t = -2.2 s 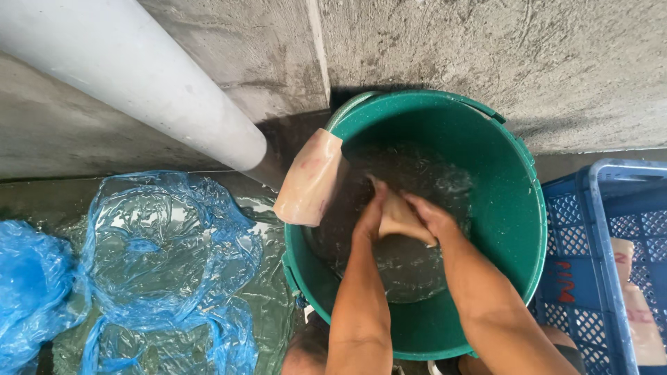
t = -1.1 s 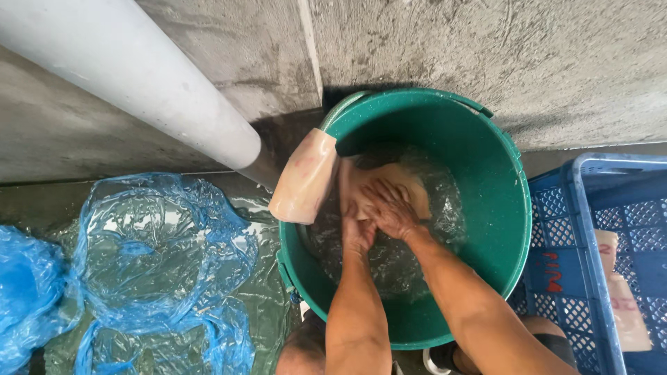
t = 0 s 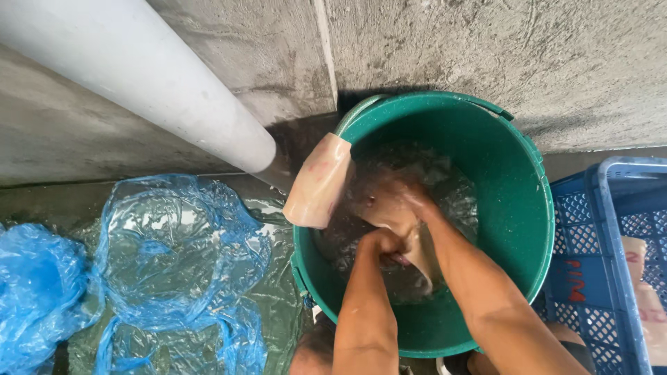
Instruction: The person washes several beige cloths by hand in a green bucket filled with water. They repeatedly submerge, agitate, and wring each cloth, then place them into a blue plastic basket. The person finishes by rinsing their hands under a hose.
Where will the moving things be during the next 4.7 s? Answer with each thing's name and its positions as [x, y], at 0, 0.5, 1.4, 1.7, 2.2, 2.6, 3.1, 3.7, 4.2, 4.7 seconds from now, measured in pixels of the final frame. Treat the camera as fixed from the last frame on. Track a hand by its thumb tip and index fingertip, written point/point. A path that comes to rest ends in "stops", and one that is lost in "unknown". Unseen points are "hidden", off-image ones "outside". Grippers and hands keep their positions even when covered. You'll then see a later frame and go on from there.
beige pork skin sheet: [401, 224] [402, 212] [412, 222] [412, 233] [397, 231] [400, 226] [413, 228] [376, 214] [375, 241] [455, 267]
beige pork skin sheet with red numbers: [319, 181] [319, 181] [319, 181] [319, 181] [319, 181] [314, 183] [314, 170] [468, 315] [408, 256] [470, 294]
left hand: [407, 245]/[406, 248] [392, 229]/[387, 226] [410, 244]/[372, 215] [396, 240]/[393, 221] [399, 241]/[393, 223] [396, 240]/[391, 224] [400, 244]/[392, 228] [366, 234]/[361, 219] [376, 260]/[377, 238] [427, 296]/[441, 257]
right hand: [398, 180]/[389, 178] [410, 205]/[413, 206] [440, 227]/[435, 205] [400, 213]/[393, 176] [337, 200]/[287, 174] [328, 182]/[320, 171] [349, 166]/[336, 146] [564, 365]/[523, 297] [458, 291]/[437, 261] [577, 347]/[572, 316]

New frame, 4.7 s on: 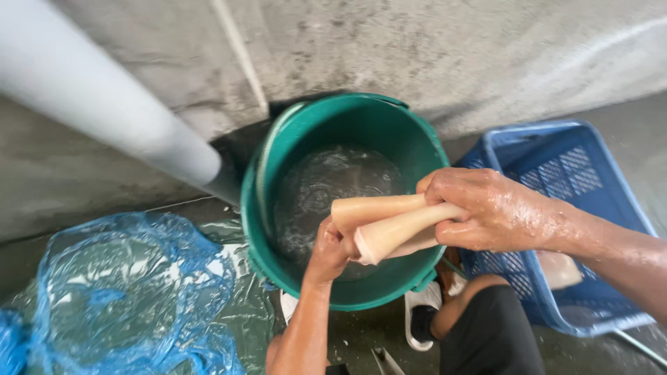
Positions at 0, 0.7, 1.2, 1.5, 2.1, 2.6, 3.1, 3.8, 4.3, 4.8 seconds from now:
beige pork skin sheet: [373, 208] [600, 142] [546, 170] [519, 168] [493, 176] [504, 168] [504, 168] hidden hidden hidden
beige pork skin sheet with red numbers: [396, 233] [592, 201] [539, 202] [502, 197] [492, 206] [514, 189] stops
beige pork skin sheet with red stamp: hidden hidden hidden hidden hidden hidden hidden hidden [332, 169] [370, 219]
left hand: [359, 235]/[367, 208] [517, 204]/[522, 185] [499, 198]/[505, 189] [467, 190]/[463, 176] [475, 198]/[483, 193] [510, 170]/[527, 139] [408, 174]/[410, 137] [325, 224]/[324, 204] [337, 196]/[294, 182] [350, 200]/[359, 218]
right hand: [443, 229]/[435, 209] outside [594, 214]/[604, 209] [552, 203]/[559, 204] [498, 212]/[513, 200] [523, 168]/[550, 149] [440, 156]/[451, 127] [346, 201]/[361, 193] [342, 161]/[340, 165] [367, 173]/[365, 176]

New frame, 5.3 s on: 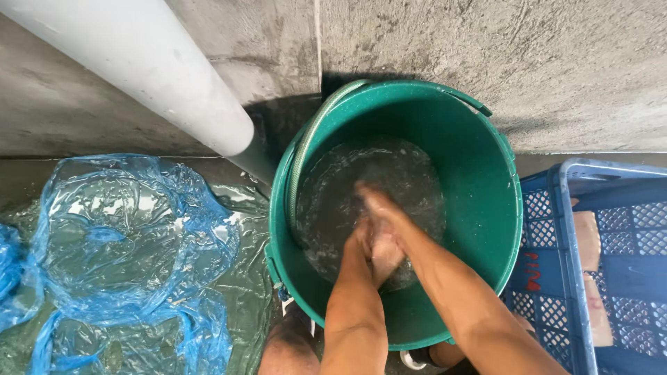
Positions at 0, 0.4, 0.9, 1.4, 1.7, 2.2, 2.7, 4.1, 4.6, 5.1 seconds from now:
beige pork skin sheet with red stamp: [384, 252] [369, 221] [380, 239] [353, 202] [355, 207] [377, 241] [381, 200] [299, 172] stops
left hand: [363, 207]/[386, 220] [342, 197]/[363, 198] [365, 204]/[375, 215] [350, 198]/[366, 201] [365, 204]/[371, 202] [385, 201]/[351, 180] [395, 247]/[380, 199] [344, 199]/[338, 177] [374, 223]/[374, 191] [384, 235]/[364, 183]
right hand: [362, 190]/[359, 191] [381, 198]/[377, 198] [361, 210]/[359, 204] [349, 209]/[348, 192] [378, 206]/[378, 205] [380, 184]/[365, 202] [435, 178]/[438, 145] [381, 199]/[407, 183] [394, 217]/[407, 214] [405, 184]/[399, 182]

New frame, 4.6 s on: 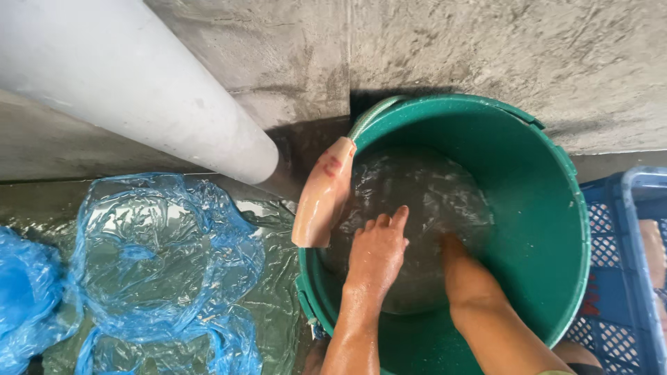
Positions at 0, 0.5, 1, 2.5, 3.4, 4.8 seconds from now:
pale beige pork skin sheet: hidden [434, 219] [407, 245] [397, 215] [396, 209] [489, 250]
left hand: [405, 243]/[403, 208] [417, 258]/[392, 201] [368, 211]/[405, 206] [388, 212]/[387, 214] [393, 225]/[386, 223] [443, 273]/[391, 169]
right hand: [423, 226]/[437, 222] [436, 196]/[429, 193] [406, 245]/[396, 224] [410, 209]/[413, 201] [409, 231]/[416, 220] [532, 254]/[504, 230]

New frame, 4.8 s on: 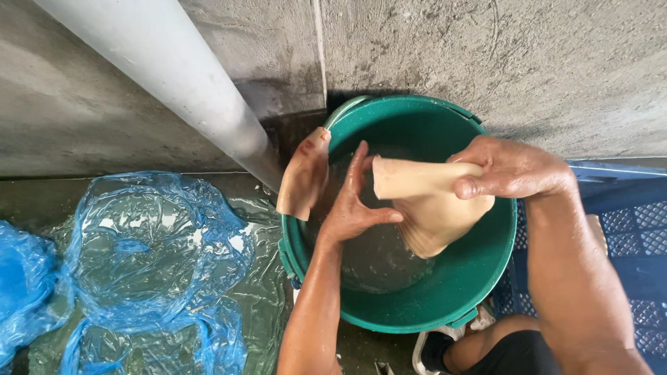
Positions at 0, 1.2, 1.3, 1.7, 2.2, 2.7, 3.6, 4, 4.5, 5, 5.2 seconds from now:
beige pork skin sheet with red stamp: [304, 174] [310, 186] [307, 187] [357, 195] [421, 254] [433, 244] outside [628, 288] [549, 282] [593, 302] [593, 302]
pale beige pork skin sheet: [432, 200] [367, 198] [365, 194] [317, 236] [383, 217] [518, 187] outside outside [605, 314] [658, 329] [658, 329]
left hand: [401, 221]/[366, 147] [398, 204]/[393, 201] [399, 207]/[392, 204] [385, 206]/[374, 205] [385, 236]/[393, 222] [401, 238]/[417, 212] [598, 255]/[619, 228] [563, 274]/[569, 259] [499, 276]/[523, 246] [556, 294]/[583, 264] [574, 285]/[602, 253]
right hand: [457, 195]/[446, 188] [335, 167]/[330, 157] [327, 163]/[323, 158] [436, 175]/[399, 148] [450, 215]/[450, 207] [486, 238]/[486, 232] outside [662, 319]/outside [578, 310]/[579, 301] [584, 298]/[604, 294] [595, 288]/[631, 277]

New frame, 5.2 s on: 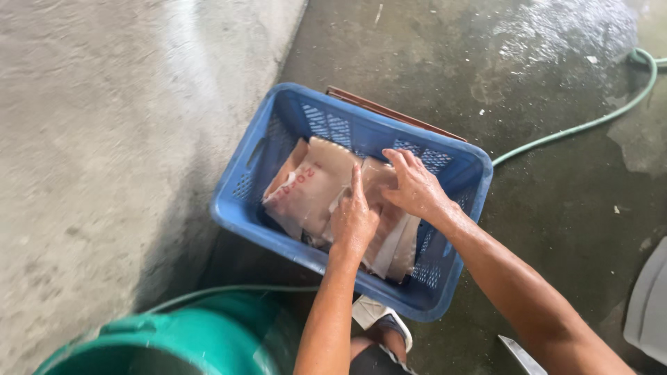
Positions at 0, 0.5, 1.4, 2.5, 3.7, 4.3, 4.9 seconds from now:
cream pork skin sheet: hidden hidden hidden outside [272, 322] [274, 324] [292, 318]
left hand: [374, 205]/[353, 162] [294, 279]/[244, 252] outside outside [256, 328]/[260, 318] [252, 327]/[260, 313] [268, 324]/[275, 315]
right hand: [382, 193]/[386, 150] [300, 278]/[293, 225] [264, 283]/[252, 252] outside [274, 280]/[279, 270] [259, 305]/[261, 295] [260, 296]/[260, 281]

